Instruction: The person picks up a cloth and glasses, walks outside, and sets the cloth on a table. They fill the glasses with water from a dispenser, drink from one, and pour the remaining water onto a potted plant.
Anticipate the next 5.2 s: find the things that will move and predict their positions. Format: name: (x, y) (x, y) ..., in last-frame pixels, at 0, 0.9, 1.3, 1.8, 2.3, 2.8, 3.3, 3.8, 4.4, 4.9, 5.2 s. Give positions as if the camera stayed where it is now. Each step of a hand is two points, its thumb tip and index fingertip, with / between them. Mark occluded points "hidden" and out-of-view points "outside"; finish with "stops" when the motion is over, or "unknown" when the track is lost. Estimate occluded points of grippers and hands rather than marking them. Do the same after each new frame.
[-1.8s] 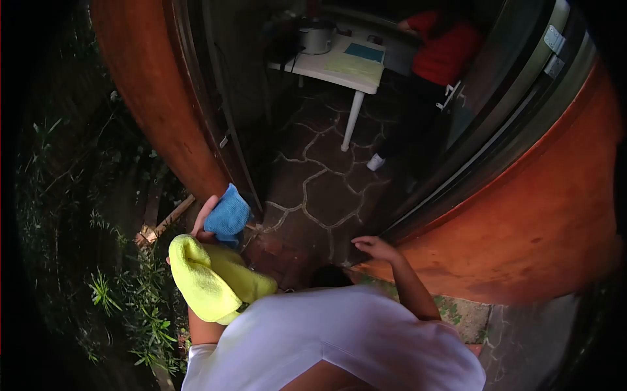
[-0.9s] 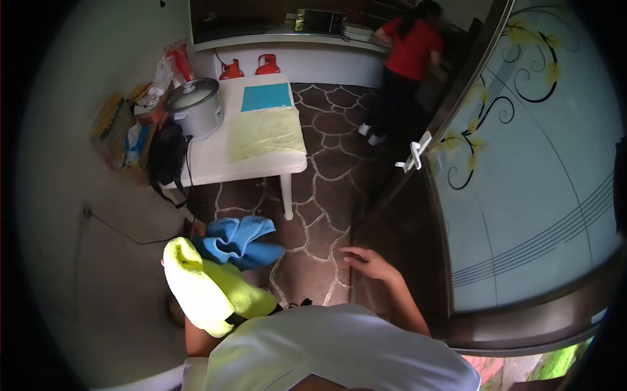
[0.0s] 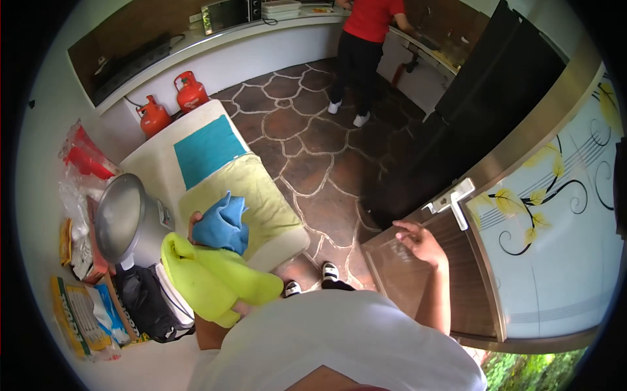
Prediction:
yellow and blue cloths: (218, 262) (298, 162) (330, 119) (326, 52) (356, 36) (366, 31) (391, 41) (416, 52) (420, 46) (428, 38) (427, 37)
tall clear drinking glass: hidden hidden hidden hidden (456, 57) (456, 57) (456, 57) (456, 57) (458, 51) (430, 41) (418, 36)
left hand: (188, 227)/(211, 200) (279, 137)/(298, 131) (310, 89)/(324, 88) (314, 33)/(323, 38) (349, 22)/(357, 30) (364, 23)/(364, 23) (389, 37)/(392, 37) (416, 49)/(419, 51) (420, 41)/(423, 45) (429, 31)/(434, 40) (419, 28)/(424, 38)
right hand: (400, 236)/(398, 224) (428, 189)/(430, 178) (429, 161)/(431, 152) (404, 100)/(397, 106) (410, 79)/(411, 76) (417, 57)/(419, 56) (416, 42)/(419, 44) (452, 48)/(462, 50) (452, 46)/(460, 46) (428, 40)/(428, 36) (434, 40)/(439, 33)

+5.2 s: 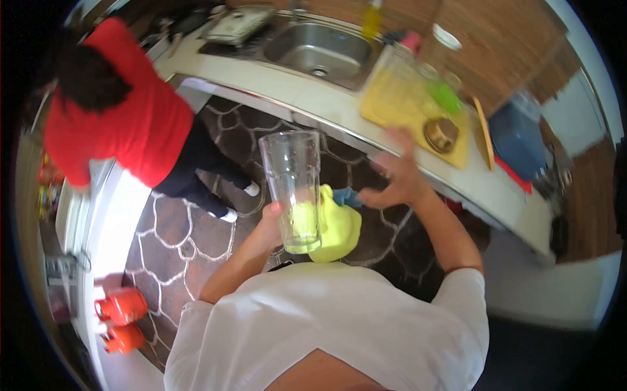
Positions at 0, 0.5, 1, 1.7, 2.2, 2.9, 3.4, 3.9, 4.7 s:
yellow and blue cloths: (333, 225) (224, 261) (197, 286) (229, 256) (197, 258) (151, 359) (153, 364) (152, 354) outside
tall clear drinking glass: (295, 191) (199, 236) (176, 269) (179, 261) (155, 274) (141, 378) (144, 384) (131, 353) outside
tall clear drinking glass: (389, 90) (389, 90) (388, 75) (430, 84) (350, 55) (112, 203) (105, 226) (189, 343) outside
left hand: (276, 202)/(320, 196) (177, 266)/(210, 234) (162, 300)/(184, 260) (171, 284)/(190, 250) (144, 311)/(164, 266) outside/(142, 370) outside/(139, 376) (127, 371)/(127, 346) outside
right hand: (365, 183)/(384, 150) (392, 88)/(418, 67) (392, 82)/(406, 57) (421, 91)/(441, 85) (367, 87)/(336, 69) (104, 271)/(102, 198) (103, 290)/(89, 232) (168, 379)/(165, 325) outside

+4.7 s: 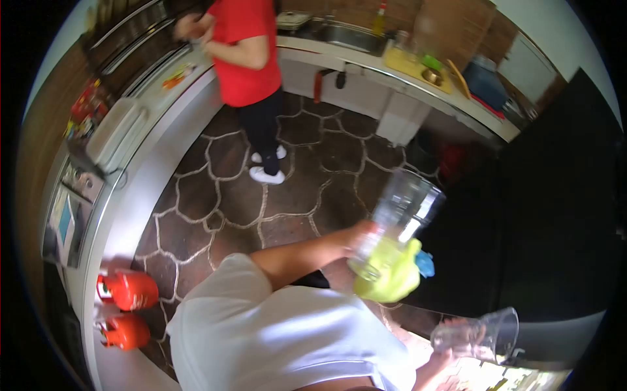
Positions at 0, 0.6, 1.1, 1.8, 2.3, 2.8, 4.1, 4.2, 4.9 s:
yellow and blue cloths: (392, 271) outside outside hidden hidden (569, 338) (576, 214) (575, 206) (561, 136)
tall clear drinking glass: (395, 223) (412, 368) outside hidden hidden (578, 328) (577, 205) (575, 198) (559, 130)
tall clear drinking glass: (477, 337) outside hidden hidden hidden hidden (590, 226) (589, 217) (573, 152)
left hand: (369, 224)/(398, 237) (411, 354)/(406, 377) outside unknown
right hand: (444, 343)/(480, 323) outside unknown

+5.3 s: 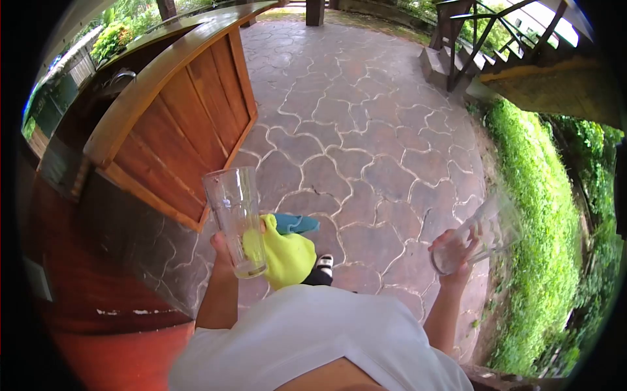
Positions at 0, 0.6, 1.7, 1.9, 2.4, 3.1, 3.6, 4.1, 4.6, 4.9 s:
yellow and blue cloths: (287, 250) (345, 35) outside outside outside outside outside outside outside outside
tall clear drinking glass: (237, 223) (326, 26) outside outside outside outside outside outside outside outside
tall clear drinking glass: (477, 237) (411, 31) outside outside outside outside outside outside outside outside
left hand: (209, 238)/(259, 218) (319, 22)/(332, 32) outside outside outside outside outside outside outside outside
right hand: (464, 264)/(472, 223) (405, 33)/(409, 34) outside outside outside outside outside outside outside outside

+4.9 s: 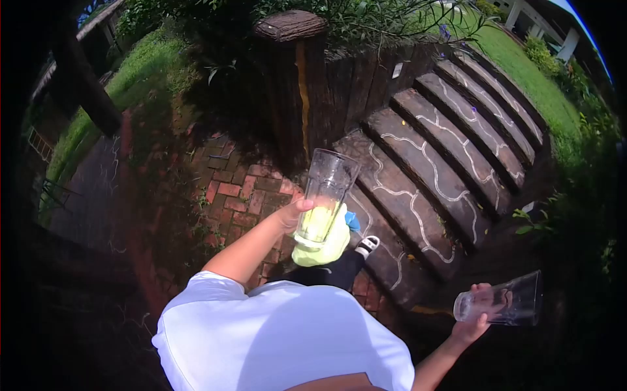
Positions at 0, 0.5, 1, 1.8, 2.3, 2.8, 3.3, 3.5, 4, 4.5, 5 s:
yellow and blue cloths: (326, 238) (459, 130) (511, 108) (521, 52) (522, 31) (522, 18) (536, 24) (539, 24) (554, 27) (560, 36) (564, 47)
tall clear drinking glass: (325, 198) (466, 109) (511, 95) (515, 45) (516, 24) (516, 12) (530, 15) (534, 16) (551, 22) (557, 31) (561, 41)
tall clear drinking glass: (500, 302) (555, 161) (558, 104) (560, 74) (556, 57) (552, 43) (569, 52) (568, 47) (576, 56) (578, 60) (582, 62)
left hand: (312, 202)/(339, 208) (467, 112)/(466, 125) (514, 99)/(510, 107) (517, 42)/(517, 52) (517, 21)/(517, 31) (517, 9)/(518, 18) (530, 11)/(530, 19) (534, 12)/(534, 19) (551, 20)/(553, 27) (557, 28)/(557, 33) (560, 39)/(561, 44)
right hand: (484, 318)/(501, 285) (532, 108)/(528, 104) (560, 100)/(552, 96) (563, 74)/(559, 76) (559, 56)/(555, 57) (554, 42)/(552, 44) (568, 49)/(569, 54) (568, 45)/(568, 49) (575, 53)/(576, 58) (577, 58)/(578, 61) (581, 60)/(582, 64)

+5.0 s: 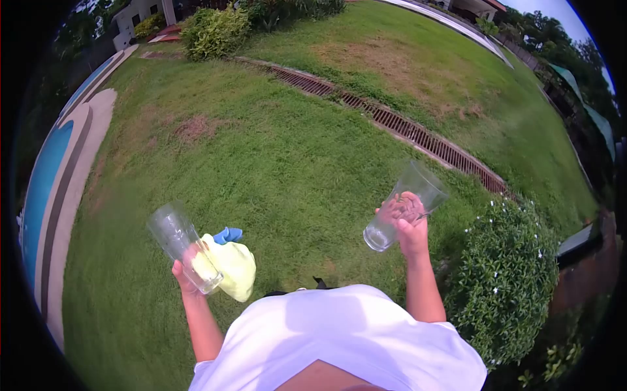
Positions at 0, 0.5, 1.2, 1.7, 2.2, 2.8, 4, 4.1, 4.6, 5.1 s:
yellow and blue cloths: (231, 264) (292, 86) (331, 24) (344, 13) (346, 15) (362, 9) outside stops
tall clear drinking glass: (186, 249) (271, 74) (324, 18) (336, 8) (339, 8) (357, 4) outside stops
tall clear drinking glass: (404, 207) (402, 77) (398, 32) (400, 21) (393, 17) (399, 17) (389, 3) (387, 1) stops
left hand: (174, 262)/(202, 243) (265, 70)/(276, 80) (322, 15)/(328, 23) (335, 5)/(338, 11) (339, 6)/(339, 11) (356, 2)/(357, 5) outside stops
right hand: (400, 222)/(404, 194) (395, 77)/(408, 76) (397, 30)/(399, 33) (400, 20)/(401, 22) (393, 15)/(395, 17) (398, 15)/(401, 17) (388, 3)/(390, 3) (386, 1)/(387, 1) (389, 1)/(388, 2) outside

